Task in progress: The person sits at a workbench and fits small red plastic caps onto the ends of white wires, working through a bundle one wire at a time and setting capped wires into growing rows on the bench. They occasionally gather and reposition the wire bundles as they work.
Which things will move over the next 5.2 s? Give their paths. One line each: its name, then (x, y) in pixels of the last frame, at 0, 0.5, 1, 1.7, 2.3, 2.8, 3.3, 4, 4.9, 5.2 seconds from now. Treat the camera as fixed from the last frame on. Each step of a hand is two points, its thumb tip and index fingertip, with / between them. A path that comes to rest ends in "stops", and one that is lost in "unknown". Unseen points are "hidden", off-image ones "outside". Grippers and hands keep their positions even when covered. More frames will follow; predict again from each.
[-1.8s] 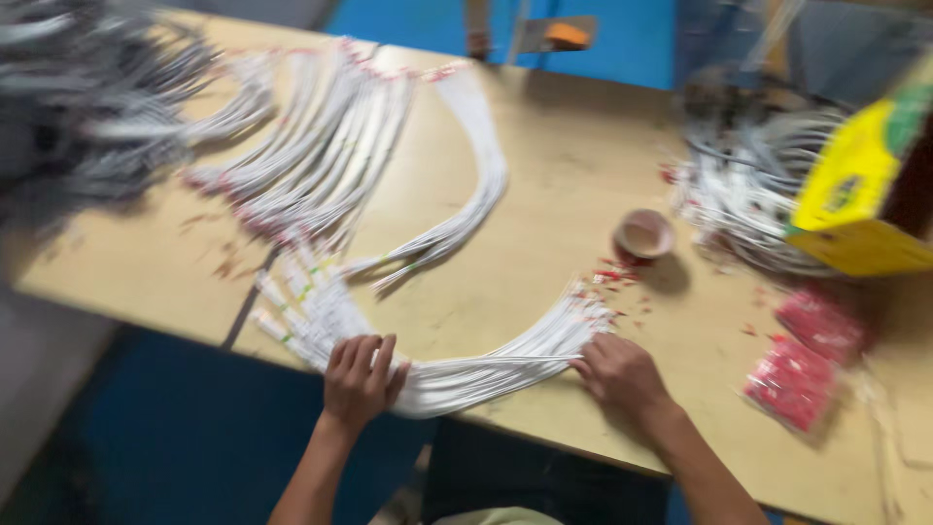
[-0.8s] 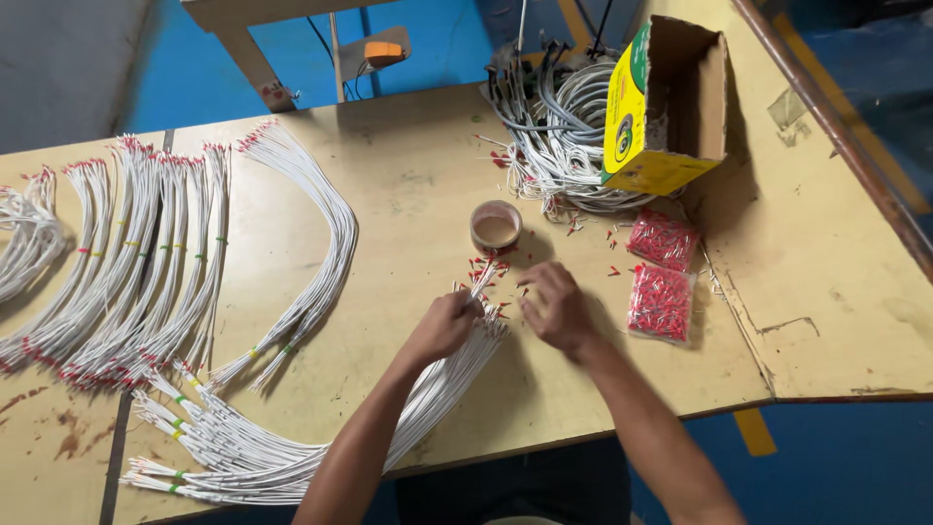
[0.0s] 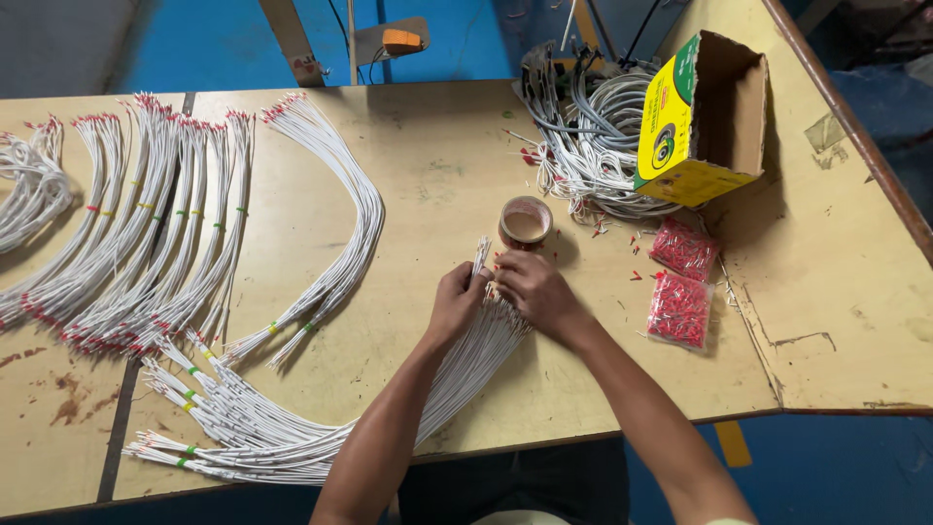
left hand: (486, 270)/(489, 281) (479, 267)/(483, 278) (479, 269)/(483, 281) (478, 268)/(483, 280) (472, 269)/(480, 278) (511, 287)/(514, 300) (516, 281)/(521, 289) (514, 292)/(522, 300) stops
right hand: (502, 288)/(501, 278) (487, 283)/(484, 273) (493, 277)/(484, 257) (519, 314)/(501, 299) (496, 271)/(490, 244) (554, 274)/(555, 249) (546, 273)/(540, 264) (536, 277)/(531, 286) stops

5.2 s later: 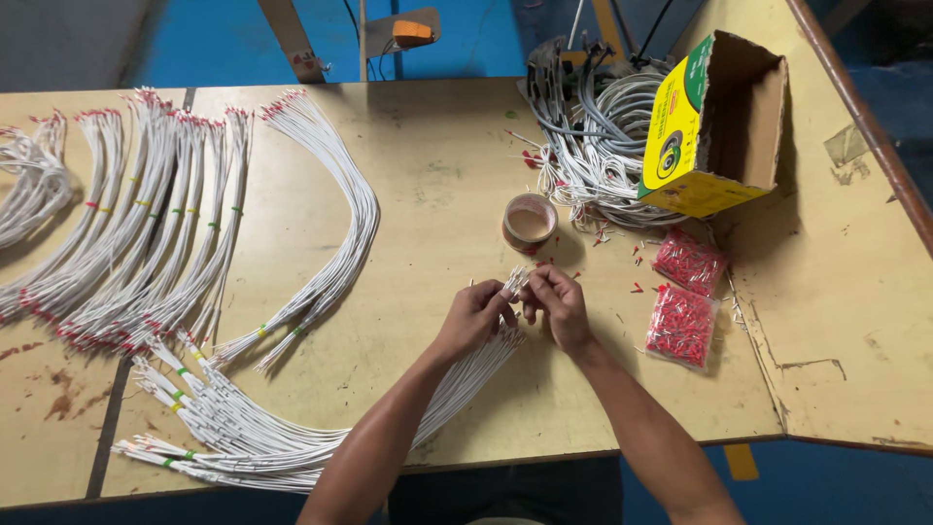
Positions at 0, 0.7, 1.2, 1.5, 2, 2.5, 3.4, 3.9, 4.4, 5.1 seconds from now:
left hand: (509, 290)/(514, 303) (515, 294)/(514, 301) (512, 295)/(513, 306) (514, 296)/(511, 309) (515, 298)/(505, 312) (518, 298)/(513, 310) (522, 300)/(525, 316) (516, 306)/(517, 317) (509, 310)/(508, 321) (506, 305)/(507, 315)
right hand: (534, 279)/(528, 286) (529, 288)/(527, 287) (536, 279)/(529, 291) (527, 287)/(528, 292) (531, 281)/(533, 288) (613, 237)/(616, 241) (538, 289)/(537, 294) (532, 290)/(531, 297) (522, 292)/(518, 297) (521, 289)/(518, 295)

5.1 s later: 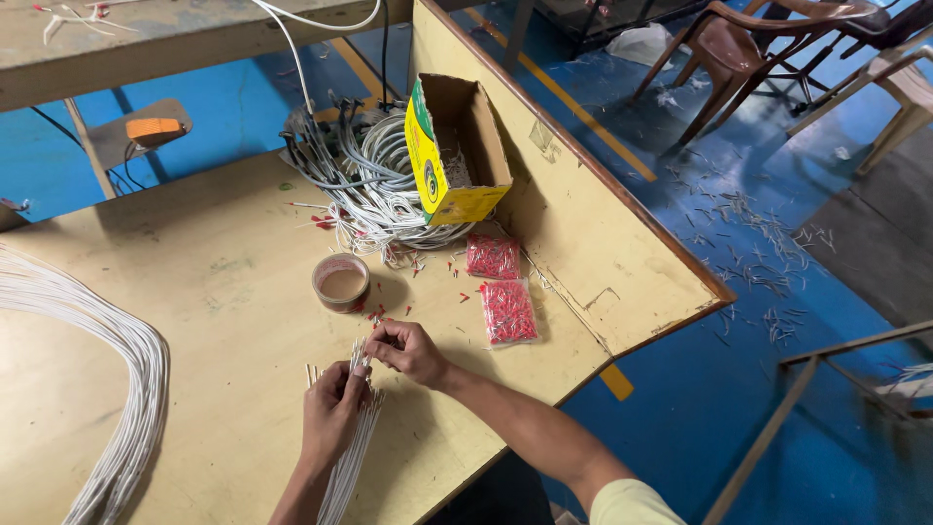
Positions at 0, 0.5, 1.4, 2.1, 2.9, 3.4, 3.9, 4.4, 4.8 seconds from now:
bundle of white wires with uncapped ends: (344, 472) (342, 469) (332, 477) (338, 455) (336, 460) (335, 467) (337, 464) (346, 451) (345, 450)
left hand: (361, 367)/(367, 376) (356, 368)/(364, 376) (342, 373)/(351, 377) (332, 376)/(341, 384) (334, 376)/(342, 378) (339, 374)/(347, 378) (342, 376)/(350, 379) stops

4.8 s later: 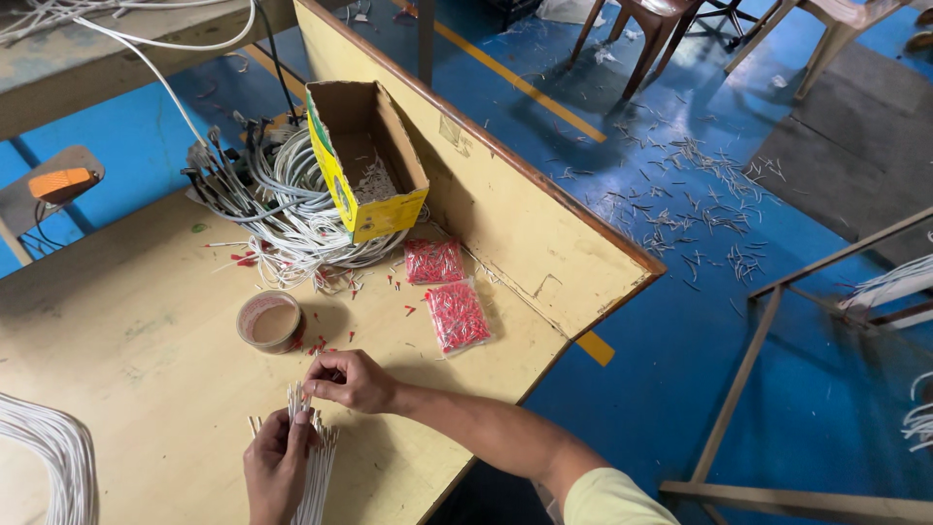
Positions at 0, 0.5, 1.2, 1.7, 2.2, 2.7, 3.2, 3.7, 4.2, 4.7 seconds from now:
bundle of white wires with uncapped ends: (312, 493) (314, 488) (308, 510) (308, 514) (319, 487) (320, 490) (320, 487) (322, 485) (318, 498) outside
right hand: (310, 390)/(309, 389) (308, 391)/(309, 391) (311, 386)/(312, 389) (312, 382)/(316, 386) (310, 383)/(314, 388) (308, 385)/(310, 389) (310, 386)/(311, 389) (309, 386)/(310, 389) (311, 382)/(316, 387) (320, 362)/(325, 364)

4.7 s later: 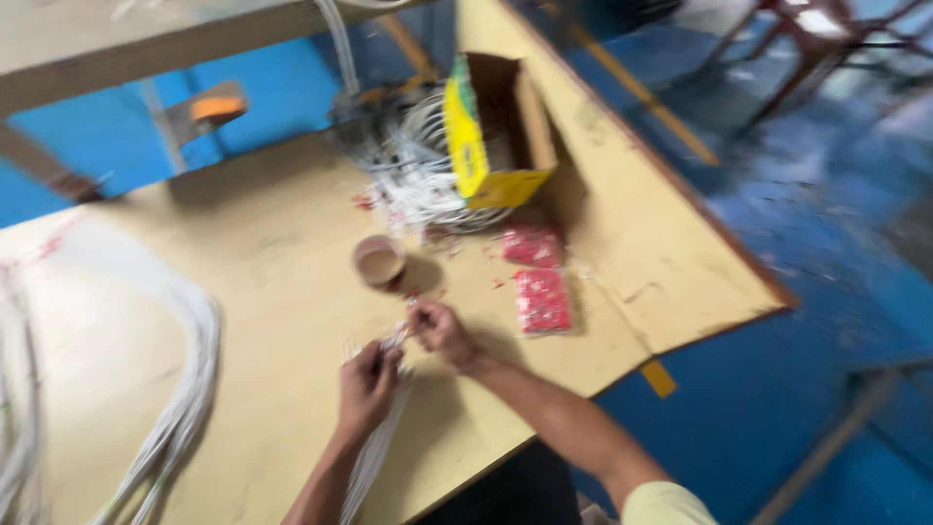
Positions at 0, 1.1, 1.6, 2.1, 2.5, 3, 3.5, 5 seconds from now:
left hand: (396, 351)/(398, 363) (404, 340)/(411, 349) (402, 345)/(405, 354) (403, 340)/(405, 347) (397, 335)/(404, 347) (401, 336)/(414, 342) (406, 339)/(412, 349) (412, 343)/(417, 355)
right hand: (407, 312)/(410, 315) (411, 323)/(414, 326) (411, 320)/(417, 325) (414, 312)/(419, 319) (463, 261)/(462, 265) (434, 294)/(423, 309) (416, 325)/(421, 329) (416, 318)/(424, 328)

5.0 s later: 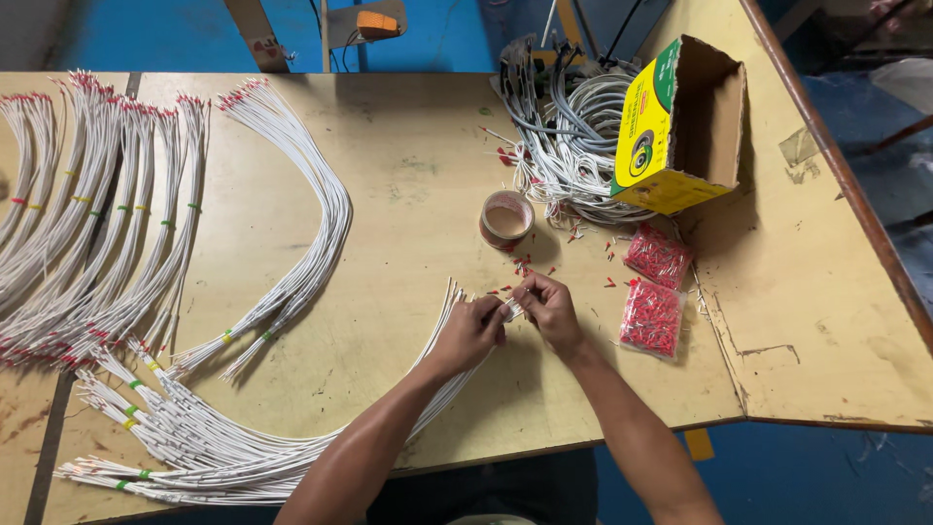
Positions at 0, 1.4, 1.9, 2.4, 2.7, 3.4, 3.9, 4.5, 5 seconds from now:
left hand: (507, 308)/(505, 321) (510, 308)/(504, 323) (500, 300)/(503, 307) (499, 312)/(503, 306) (497, 308)/(500, 301) (495, 306)/(497, 302) (494, 296)/(496, 296) (494, 286)/(497, 291) (483, 289)/(484, 279)
right hand: (515, 286)/(518, 298) (529, 280)/(532, 290) (584, 256)/(579, 266) (552, 276)/(549, 282) (534, 295)/(534, 296) (525, 305)/(532, 302) (671, 174)/(672, 182) (675, 165)/(677, 142) (537, 318)/(542, 309)

